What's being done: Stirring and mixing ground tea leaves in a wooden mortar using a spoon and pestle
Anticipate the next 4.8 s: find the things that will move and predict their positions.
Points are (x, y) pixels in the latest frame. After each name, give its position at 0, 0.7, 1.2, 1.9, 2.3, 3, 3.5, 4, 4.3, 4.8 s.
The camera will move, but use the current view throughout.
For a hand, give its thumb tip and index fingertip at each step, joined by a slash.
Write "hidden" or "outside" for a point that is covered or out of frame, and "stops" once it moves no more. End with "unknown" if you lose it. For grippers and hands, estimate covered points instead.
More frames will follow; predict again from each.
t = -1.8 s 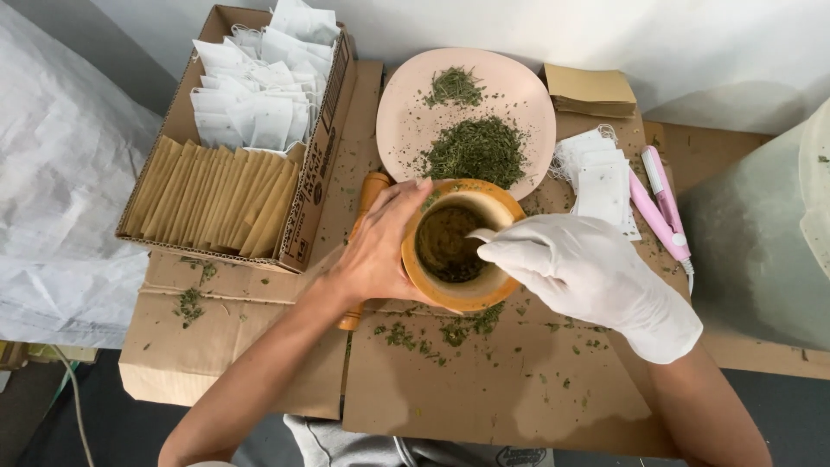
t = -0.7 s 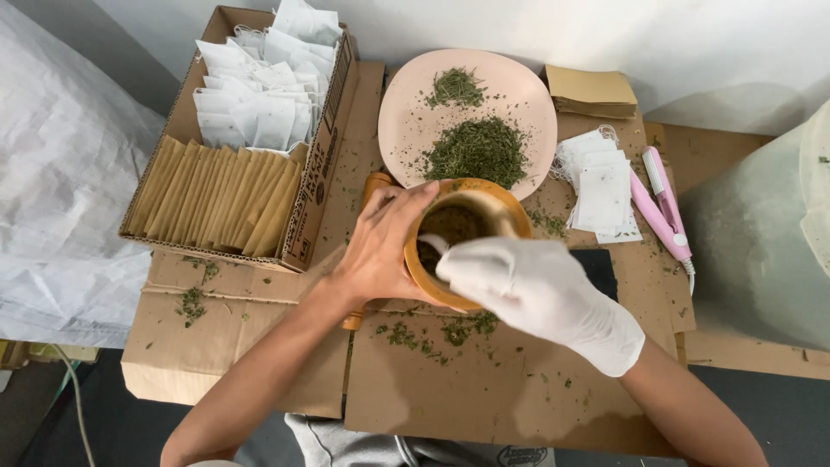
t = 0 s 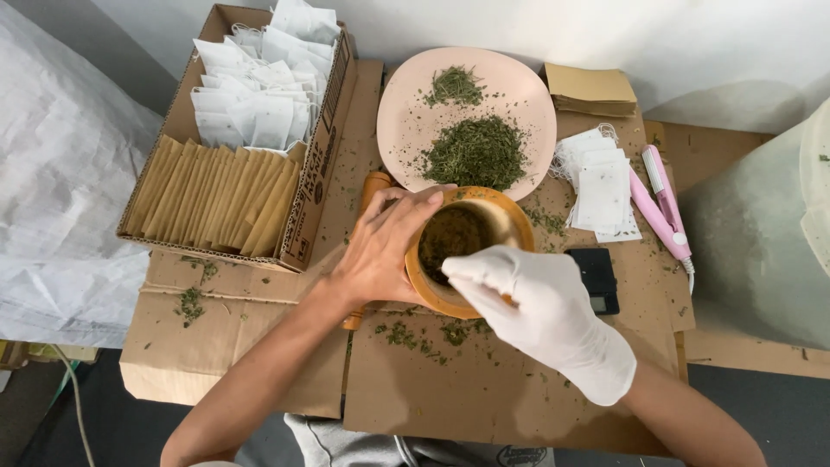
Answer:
wooden mortar: (468, 250) (467, 241) (458, 228) (461, 237) (464, 244) (464, 242) (463, 241) (463, 233) (462, 230) (459, 226)
white plastic spoon: (460, 234) (480, 223) (547, 156) (496, 215) (455, 248) (454, 238) (453, 231) (469, 203) (482, 185) (541, 119)
left hand: (452, 305)/(437, 198) (465, 309)/(441, 187) (454, 295)/(424, 166) (457, 305)/(433, 171) (459, 309)/(440, 187) (457, 310)/(435, 185) (463, 308)/(436, 184) (461, 305)/(430, 172) (458, 306)/(428, 167) (454, 300)/(419, 161)
right hand: (457, 286)/(445, 271) (521, 182)/(509, 177) (602, 124)/(592, 121) (519, 218)/(504, 200) (486, 266)/(465, 249) (486, 259)/(469, 247) (452, 201)/(455, 204) (492, 164)/(487, 162) (520, 142)/(506, 141) (570, 97)/(567, 87)

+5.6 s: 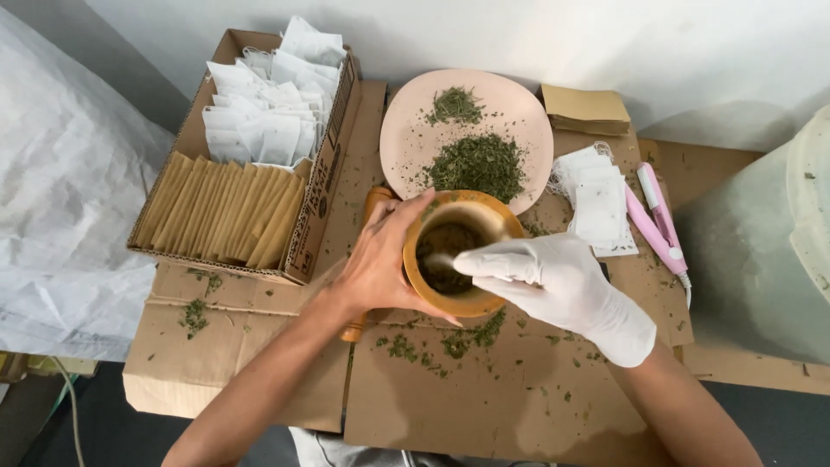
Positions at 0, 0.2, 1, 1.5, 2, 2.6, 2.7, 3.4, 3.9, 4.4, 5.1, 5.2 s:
wooden mortar: (464, 253) (462, 251) (461, 251) (469, 256) (464, 252) (462, 238) (462, 237) (460, 236) (460, 247) (462, 248) (462, 243) (461, 240)
white plastic spoon: (450, 261) (437, 255) (459, 262) (451, 247) (443, 232) (462, 207) (466, 203) (518, 130) (484, 188) (447, 250) (460, 205) (463, 202)
left hand: (457, 320)/(435, 189) (457, 319)/(434, 190) (463, 316)/(437, 192) (457, 318)/(438, 201) (463, 317)/(433, 193) (461, 314)/(428, 176) (460, 313)/(428, 175) (455, 308)/(422, 178) (459, 316)/(431, 178) (457, 320)/(431, 189) (459, 317)/(428, 181) (458, 316)/(426, 178)
right hand: (479, 269)/(462, 254) (468, 290)/(451, 283) (484, 283)/(463, 274) (471, 280)/(461, 278) (443, 210)/(441, 195) (479, 160)/(472, 164) (487, 155)/(478, 157) (525, 128)/(524, 107) (439, 251)/(421, 244) (443, 226)/(436, 215) (476, 160)/(478, 164) (481, 157)/(484, 160)

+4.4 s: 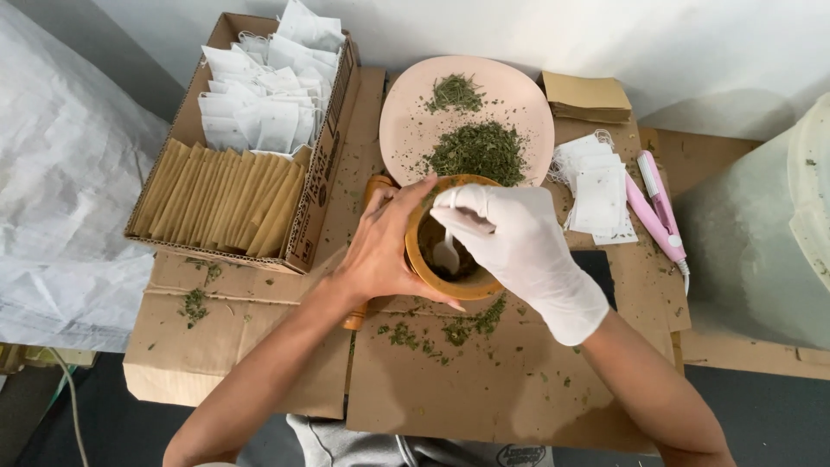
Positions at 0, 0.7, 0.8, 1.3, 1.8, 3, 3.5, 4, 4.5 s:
wooden mortar: (463, 239) (463, 234) (462, 231) stops
white plastic spoon: (449, 240) (461, 196) (464, 192) (494, 158) (542, 114) (469, 185) (552, 114) (553, 118) (524, 131)
left hand: (458, 310)/(431, 180) (459, 307)/(429, 172) (459, 307)/(426, 169) (454, 300)/(419, 156) stops
right hand: (444, 217)/(437, 206) (477, 150)/(479, 154) (482, 147)/(485, 151) (526, 115)/(526, 113) (575, 99)/(560, 90) (496, 138)/(491, 141) (587, 81)/(581, 82) (575, 106)/(581, 97) (541, 137)/(561, 137)

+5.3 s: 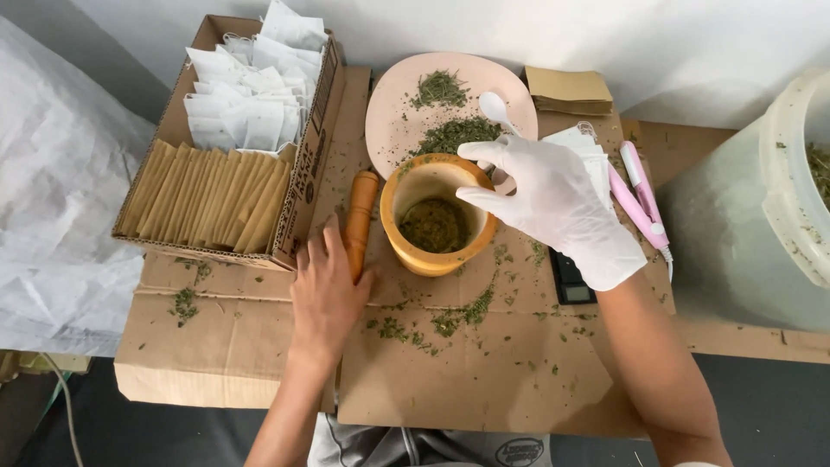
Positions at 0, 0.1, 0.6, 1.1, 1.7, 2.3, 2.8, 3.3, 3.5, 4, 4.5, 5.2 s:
wooden mortar: (437, 214) (437, 214) (437, 214) (437, 214) (437, 219) (406, 244) (321, 310) (261, 319) (256, 322) (242, 314) (235, 310) (219, 277)
wooden pestle: (355, 236) (353, 234) (324, 161) (435, 174) (446, 161) (386, 188) (299, 259) (225, 272) (218, 277) (206, 266) (198, 264) (180, 227)
cardboard box of tea bags and packets: (235, 147) (235, 147) (235, 147) (235, 147) (235, 147) (235, 147) (235, 147) (235, 147) (235, 147) (235, 147) (235, 147) (243, 118)
left hand: (378, 272)/(334, 233) (364, 261)/(336, 221) (405, 197)/(349, 145) (465, 175)/(439, 130) (453, 276)/(388, 155) (429, 302)/(367, 195) (360, 366)/(282, 309) (307, 369)/(218, 336) (305, 366)/(217, 338) (291, 353)/(197, 328) (288, 347)/(188, 326) (262, 311)/(172, 285)
right hand: (465, 195)/(467, 158) (462, 196)/(463, 162) (451, 232)/(432, 120) (443, 193)/(438, 104) (446, 259)/(438, 149) (400, 247)/(400, 182) (360, 331)/(323, 242) (349, 345)/(321, 245) (320, 365)/(287, 267) (290, 347)/(265, 266) (317, 265)/(251, 231) (289, 225)/(275, 210)

